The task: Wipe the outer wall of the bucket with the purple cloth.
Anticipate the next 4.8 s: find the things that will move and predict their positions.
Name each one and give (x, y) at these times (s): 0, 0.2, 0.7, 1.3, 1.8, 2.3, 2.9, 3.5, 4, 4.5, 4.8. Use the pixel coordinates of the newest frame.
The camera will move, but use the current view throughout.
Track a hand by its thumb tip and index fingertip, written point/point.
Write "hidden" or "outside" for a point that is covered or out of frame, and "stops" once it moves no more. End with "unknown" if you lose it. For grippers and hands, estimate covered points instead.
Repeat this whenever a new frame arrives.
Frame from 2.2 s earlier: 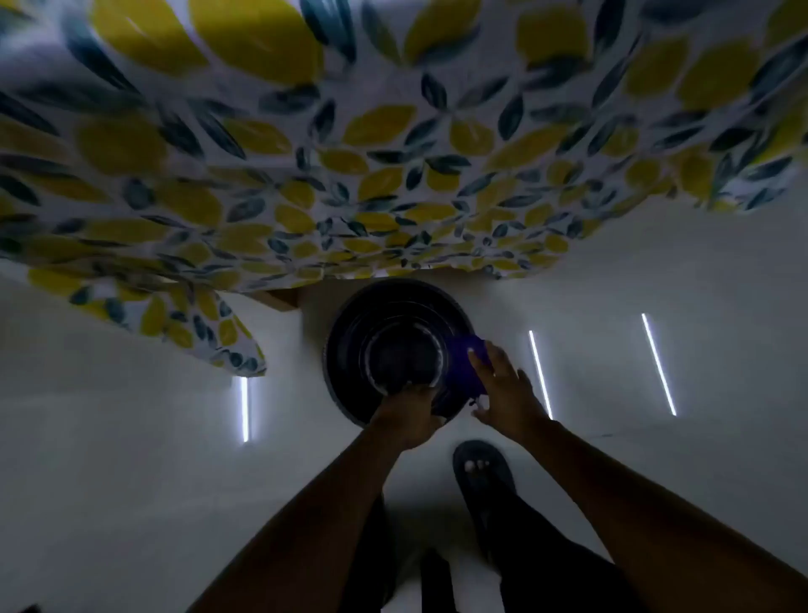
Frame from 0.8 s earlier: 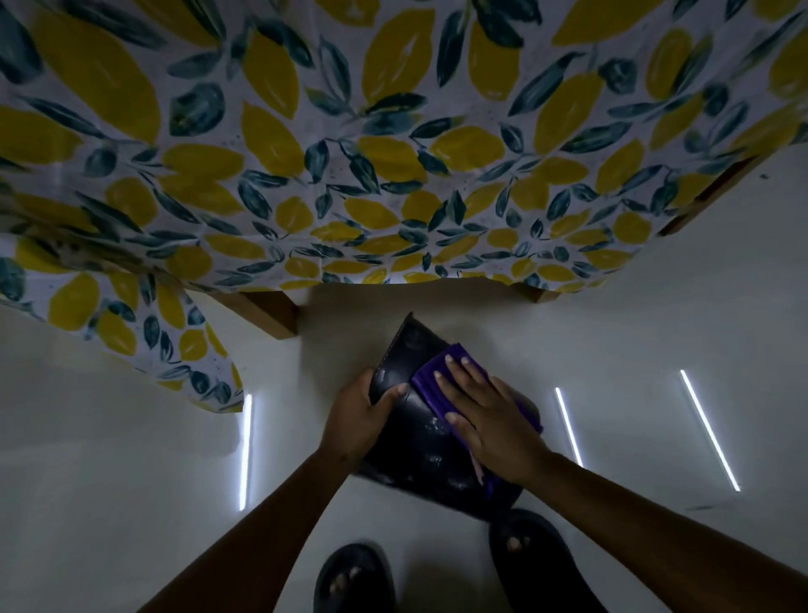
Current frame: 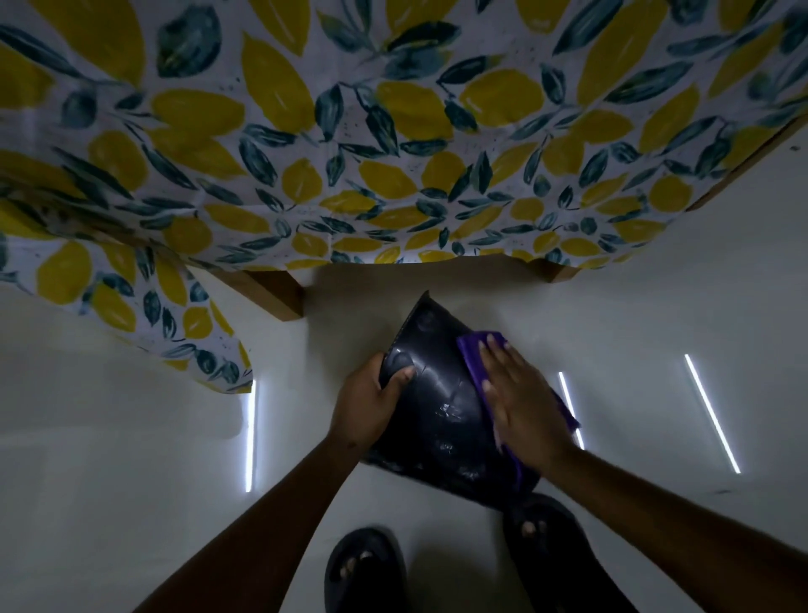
black plastic bucket: (448, 407) (450, 406) (456, 403) (455, 403) (455, 400) (457, 389) (463, 384) (469, 380) (462, 381) (456, 392) (455, 386)
purple cloth: (502, 394) (478, 381) (490, 375) (497, 373) (507, 389) (507, 373) (494, 399) (485, 372) (482, 366) (472, 385) (493, 411)
left hand: (410, 365)/(406, 359) (411, 363)/(407, 358) (419, 355)/(414, 354) (421, 355)/(418, 353) (423, 334)/(422, 334) (421, 342)/(421, 340) (421, 329)/(425, 332) (420, 326)/(428, 336) (420, 323)/(426, 336) (417, 321)/(419, 336) (415, 317)/(413, 325)
right hand: (490, 381)/(487, 344) (453, 386)/(443, 344) (486, 358)/(484, 330) (488, 349)/(488, 322) (486, 388)/(483, 348) (487, 375)/(479, 335) (468, 419)/(449, 378) (458, 391)/(439, 351) (465, 359)/(463, 319) (451, 385)/(445, 341) (467, 435)/(449, 394)

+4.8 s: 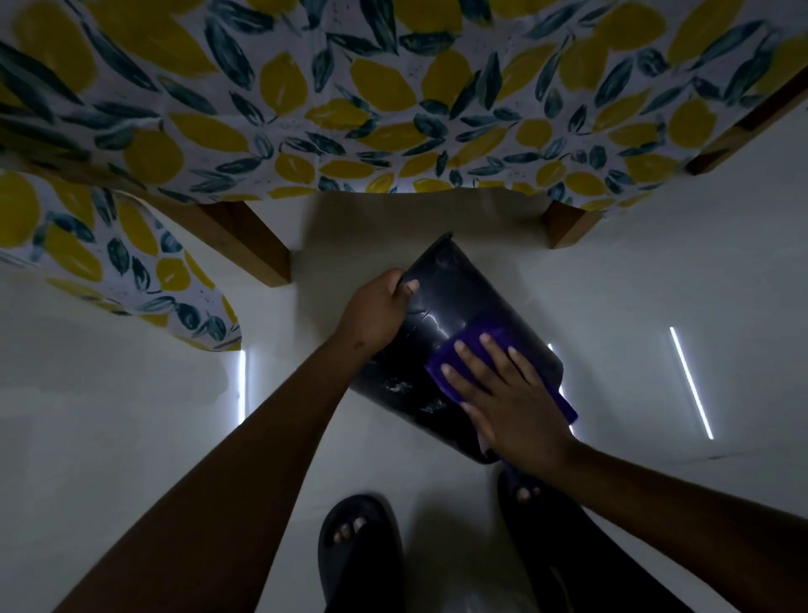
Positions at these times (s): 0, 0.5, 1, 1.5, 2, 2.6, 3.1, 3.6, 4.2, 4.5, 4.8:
black plastic bucket: (454, 351) (456, 348) (464, 336) (462, 348) (460, 348) (461, 358) (459, 354) (465, 338) (465, 336) (465, 337) (455, 337)
purple cloth: (495, 377) (470, 353) (489, 321) (494, 331) (497, 329) (489, 364) (477, 335) (516, 354) (492, 328) (487, 354) (500, 327)
left hand: (413, 277)/(411, 286) (424, 266)/(422, 277) (410, 289)/(412, 299) (408, 288)/(406, 279) (419, 295)/(418, 292) (419, 288)/(419, 285) (421, 281)/(425, 280) (402, 305)/(405, 307) (408, 291)/(412, 293) (413, 287)/(415, 294) (408, 296)/(403, 310)
right hand: (467, 402)/(448, 359) (445, 367)/(427, 325) (471, 312)/(464, 272) (477, 342)/(465, 301) (487, 306)/(481, 271) (466, 386)/(442, 348) (468, 326)/(458, 287) (491, 370)/(480, 326) (473, 322)/(460, 282) (461, 375)/(435, 334) (488, 303)/(478, 268)

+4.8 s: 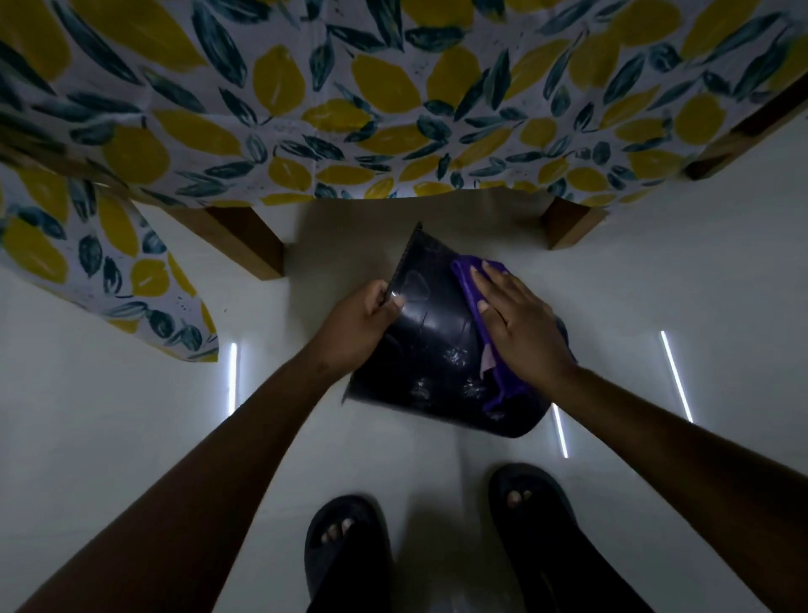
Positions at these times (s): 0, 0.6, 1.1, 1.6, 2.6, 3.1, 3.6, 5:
black plastic bucket: (452, 339) (453, 360) (452, 351) (447, 356) (471, 343) (461, 347) stops
purple cloth: (497, 329) (483, 377) (511, 357) (481, 380) (477, 354) (484, 343) (476, 337) (499, 380)
left hand: (404, 295)/(399, 309) (419, 275)/(409, 293) (394, 295)/(389, 319) (396, 289)/(390, 312) (425, 273)/(419, 297) (421, 267)/(412, 290) (404, 284)/(403, 297) (410, 283)/(406, 295)
right hand: (486, 304)/(476, 268) (453, 420)/(419, 383) (504, 346)/(505, 306) (460, 423)/(429, 381) (444, 390)/(410, 358) (452, 371)/(432, 331) (447, 361)/(420, 324) (469, 423)/(437, 383)

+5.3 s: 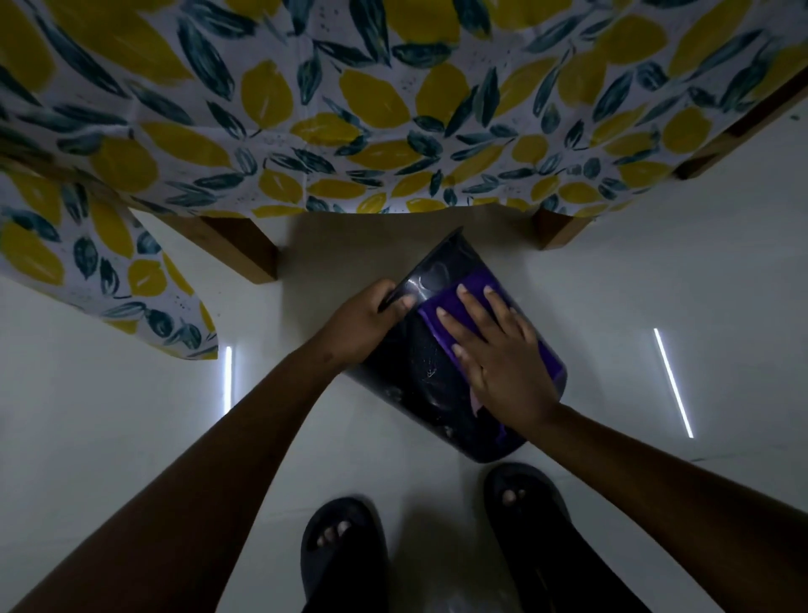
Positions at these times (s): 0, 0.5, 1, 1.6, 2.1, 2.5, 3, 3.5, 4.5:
black plastic bucket: (457, 348) (464, 341) (462, 341) (461, 342) (458, 355) (467, 346) (467, 341) (469, 336) (456, 353)
purple cloth: (490, 335) (475, 332) (495, 329) (491, 352) (471, 340) (494, 346) (499, 340) (501, 349) (455, 354)
left hand: (409, 300)/(408, 308) (419, 286)/(418, 284) (416, 282)/(412, 283) (404, 302)/(405, 310) (411, 296)/(411, 306) (413, 298)/(411, 303) (429, 283)/(422, 288) (413, 287)/(409, 288) (422, 282)/(408, 306)
right hand: (463, 342)/(449, 299) (446, 362)/(419, 325) (477, 335)/(469, 293) (457, 368)/(442, 324) (440, 348)/(418, 309) (457, 342)/(443, 300) (477, 330)/(471, 287) (474, 346)/(464, 304) (428, 392)/(393, 365)

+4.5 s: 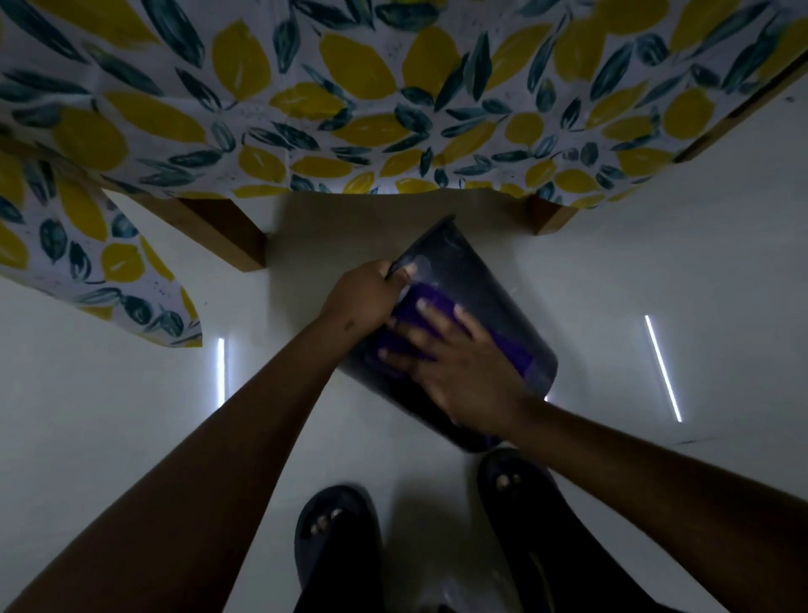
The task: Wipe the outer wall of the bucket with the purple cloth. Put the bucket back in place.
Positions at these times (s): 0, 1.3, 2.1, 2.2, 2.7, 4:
black plastic bucket: (449, 335) (447, 332) (445, 323) (442, 327) (446, 318) (397, 317)
purple cloth: (448, 336) (463, 373) (518, 322) (514, 339) (462, 355) (495, 244)
left hand: (413, 262)/(400, 288) (406, 263)/(401, 267) (396, 264)/(396, 262) (395, 261)/(397, 268) (391, 262)/(396, 273) (411, 424)/(418, 415)
right hand: (421, 375)/(385, 348) (436, 400)/(399, 373) (516, 282)/(517, 262) (499, 309)/(507, 276) (441, 394)/(408, 353) (502, 275)/(512, 274)

